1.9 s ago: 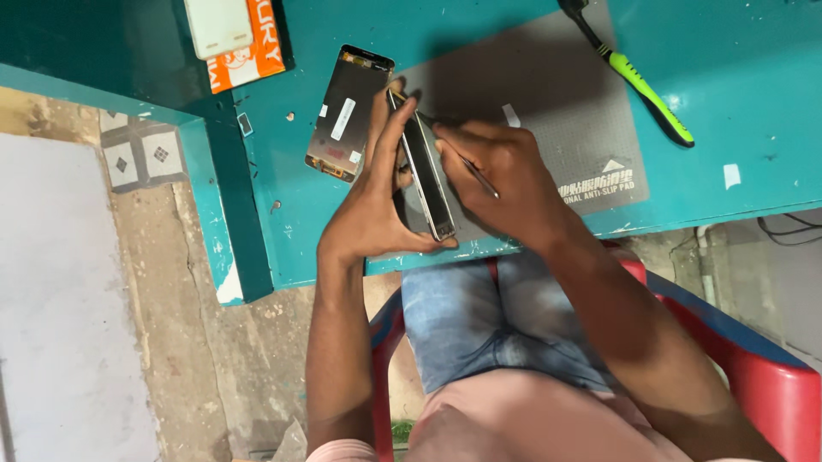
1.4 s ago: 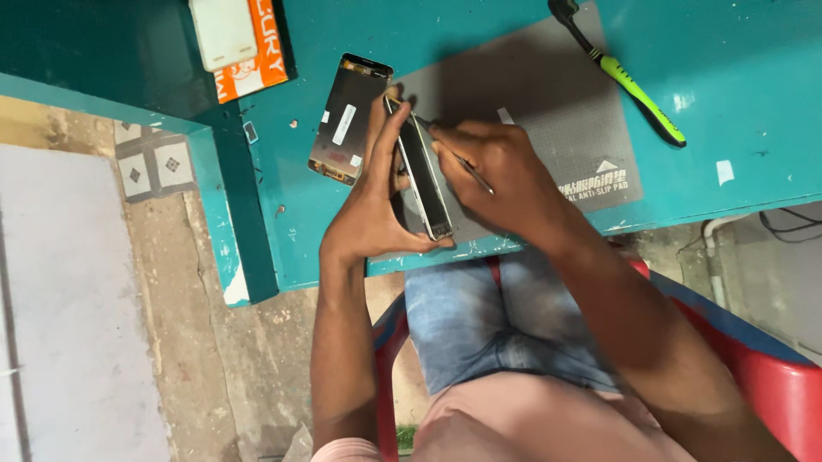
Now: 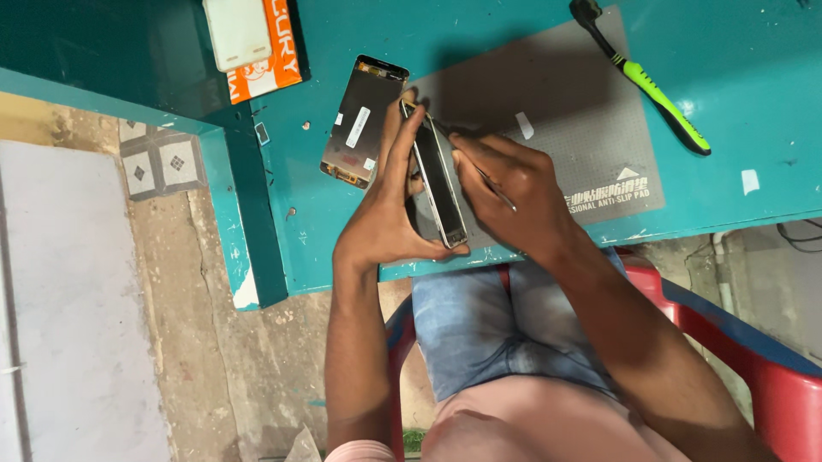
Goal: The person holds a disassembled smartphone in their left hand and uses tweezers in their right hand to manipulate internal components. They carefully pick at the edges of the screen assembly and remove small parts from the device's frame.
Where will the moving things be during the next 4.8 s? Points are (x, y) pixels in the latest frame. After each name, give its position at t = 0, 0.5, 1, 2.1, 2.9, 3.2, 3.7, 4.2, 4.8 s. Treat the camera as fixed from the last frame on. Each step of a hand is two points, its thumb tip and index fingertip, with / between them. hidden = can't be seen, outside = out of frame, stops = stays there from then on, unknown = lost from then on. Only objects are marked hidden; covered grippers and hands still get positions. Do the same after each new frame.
smartphone body with gold frame: (434, 177) (432, 176) (434, 175) (434, 174) (436, 181) (437, 178) (437, 179) (434, 176) (439, 196)
metal tweezers: (477, 166) (485, 197) (521, 293) (495, 288) (470, 179) (470, 177) (471, 168) (504, 195) (589, 186)
left hand: (465, 261)/(419, 106) (465, 259)/(418, 102) (465, 258)/(417, 103) (466, 256)/(412, 105) (466, 261)/(416, 108) (466, 258)/(416, 106) (465, 261)/(415, 105) (468, 262)/(389, 107) (457, 234)/(427, 157)
right hand: (460, 158)/(453, 134) (469, 192)/(458, 161) (502, 296)/(494, 256) (483, 289)/(472, 240) (458, 176)/(446, 140) (456, 173)/(445, 140) (455, 164)/(449, 135) (483, 180)/(476, 160) (585, 160)/(555, 166)

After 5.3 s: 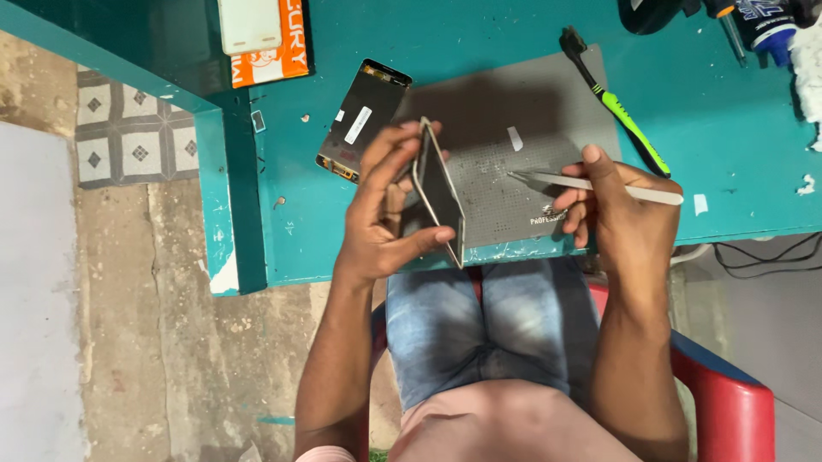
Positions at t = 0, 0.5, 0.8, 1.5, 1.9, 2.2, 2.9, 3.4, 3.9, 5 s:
smartphone body with gold frame: (439, 193) (427, 180) (440, 190) (416, 194) (409, 188) (403, 189) (404, 189) stops
metal tweezers: (595, 186) (581, 217) (572, 226) (655, 226) (670, 220) (662, 234) (710, 279) (643, 263) (682, 275) (648, 318)
left hand: (454, 239)/(418, 148) (461, 230)/(427, 159) (466, 239)/(445, 181) (454, 236)/(400, 177) (450, 229)/(376, 170) (444, 226)/(365, 171) (448, 227)/(362, 178) stops
right hand: (593, 147)/(570, 170) (564, 202)/(573, 182) (558, 214)/(561, 194) (653, 202)/(636, 212) (675, 190)/(649, 201) (669, 211)/(644, 216) (715, 254)/(692, 250) (631, 242)/(638, 228) (655, 259)/(667, 245) (649, 300)/(646, 284)

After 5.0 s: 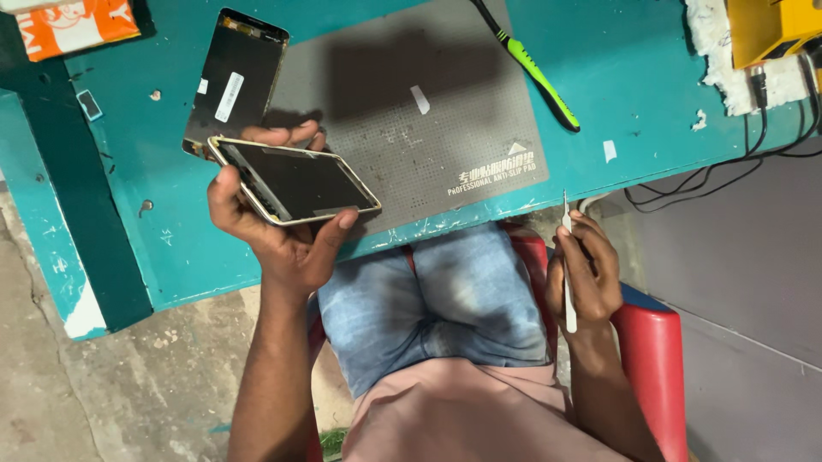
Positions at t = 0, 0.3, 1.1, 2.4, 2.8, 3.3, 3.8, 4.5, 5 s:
smartphone body with gold frame: (294, 181) (297, 177) (294, 179) (316, 201) (315, 200) (314, 195) (320, 197) stops
metal tweezers: (568, 262) (569, 266) (596, 263) (443, 121) (419, 166) (445, 232) (433, 261) (410, 257) (407, 242)
left hand: (359, 210)/(235, 174) (361, 211)/(236, 172) (359, 212)/(234, 174) (372, 241)/(281, 194) (377, 239)/(281, 191) (374, 241)/(279, 185) (377, 246)/(290, 188) stops
right hand: (567, 244)/(563, 230) (565, 252)/(555, 236) (590, 256)/(581, 241) (400, 145)/(407, 120) (378, 180)/(378, 159) (425, 233)/(422, 201) (414, 259)/(415, 229) (388, 242)/(389, 223) (388, 232)/(389, 209)

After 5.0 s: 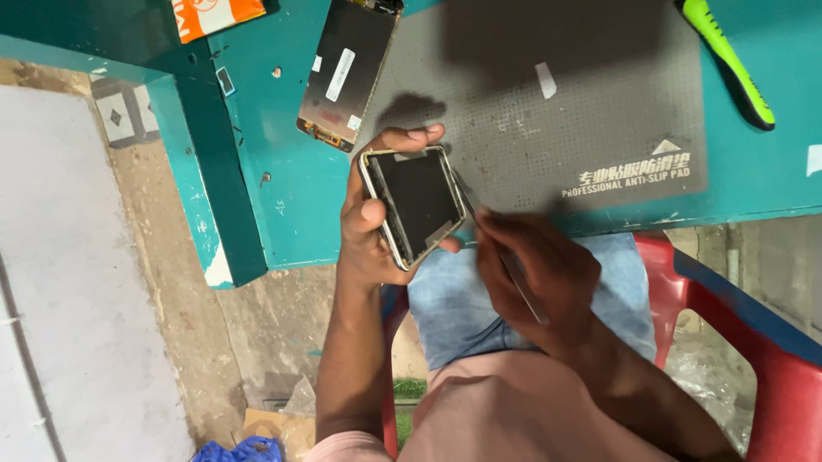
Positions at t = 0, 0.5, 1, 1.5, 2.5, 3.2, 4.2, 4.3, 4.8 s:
smartphone body with gold frame: (414, 205) (413, 205) (417, 208) (415, 212) (416, 210) (436, 237) (426, 234) stops
metal tweezers: (502, 254) (497, 234) (496, 240) (497, 239) (550, 241) (511, 275) (543, 282) (532, 274) (531, 275)
left hand: (470, 252)/(377, 204) (471, 252)/(376, 207) (472, 254)/(380, 209) (470, 258)/(377, 215) (431, 250)/(406, 163) (431, 302)/(432, 189) (413, 296)/(426, 186) (407, 287)/(422, 190) (395, 282)/(419, 179)
right hand: (484, 238)/(488, 216) (478, 223)/(482, 199) (477, 222)/(484, 205) (476, 219)/(481, 197) (526, 236)/(512, 223) (493, 264)/(498, 243) (517, 264)/(519, 236) (513, 260)/(513, 231) (509, 263)/(510, 235)

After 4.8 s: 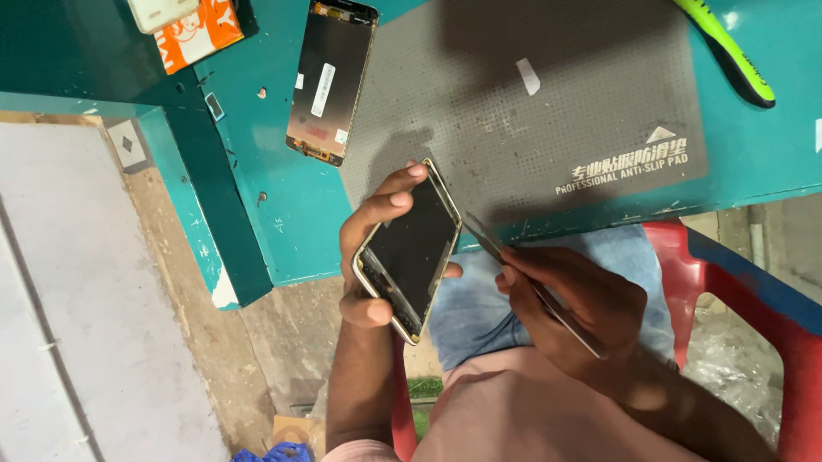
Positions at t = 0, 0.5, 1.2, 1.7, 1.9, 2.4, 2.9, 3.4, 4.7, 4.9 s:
smartphone body with gold frame: (408, 250) (395, 240) (386, 221) stops
metal tweezers: (533, 285) (542, 276) (548, 269) (550, 265) (544, 263) stops
left hand: (386, 306)/(405, 193) (352, 283)/(394, 185) (417, 258)/(357, 182) (426, 259)/(367, 181) (447, 250)/(352, 225) (446, 258)/(343, 209) (428, 258)/(350, 202) (438, 257)/(348, 214) (444, 257)/(356, 199) (449, 255)/(358, 214)
right hand: (509, 272)/(507, 243) (523, 267)/(519, 241) (529, 261)/(523, 238) stops

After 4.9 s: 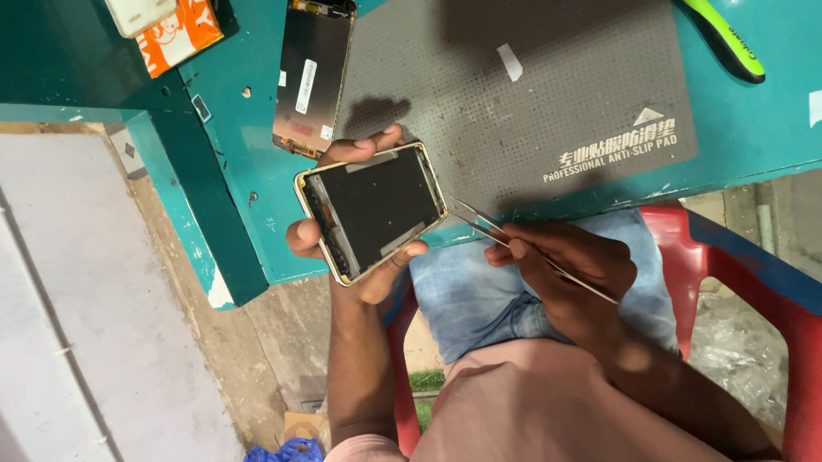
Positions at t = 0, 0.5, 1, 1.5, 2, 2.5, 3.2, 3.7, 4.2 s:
smartphone body with gold frame: (371, 210) (370, 211) (369, 210) (380, 228) (381, 229) (368, 213) stops
metal tweezers: (532, 253) (532, 253) (530, 251) (528, 258) (525, 269) (512, 262) (493, 228) (489, 217) (505, 222)
left hand: (433, 241)/(341, 203) (403, 251)/(357, 157) (398, 247)/(353, 159) (340, 272)/(375, 170) (347, 270)/(378, 176) (433, 248)/(313, 219) (434, 250)/(320, 222) (430, 239)/(308, 226) (425, 235)/(304, 222)
right hand: (518, 244)/(510, 227) (515, 245)/(508, 226) (512, 243)/(506, 225) (506, 249)/(501, 224) (504, 256)/(503, 225) (491, 248)/(495, 224) (475, 218)/(478, 196) (464, 211)/(467, 185) (477, 214)/(474, 191)

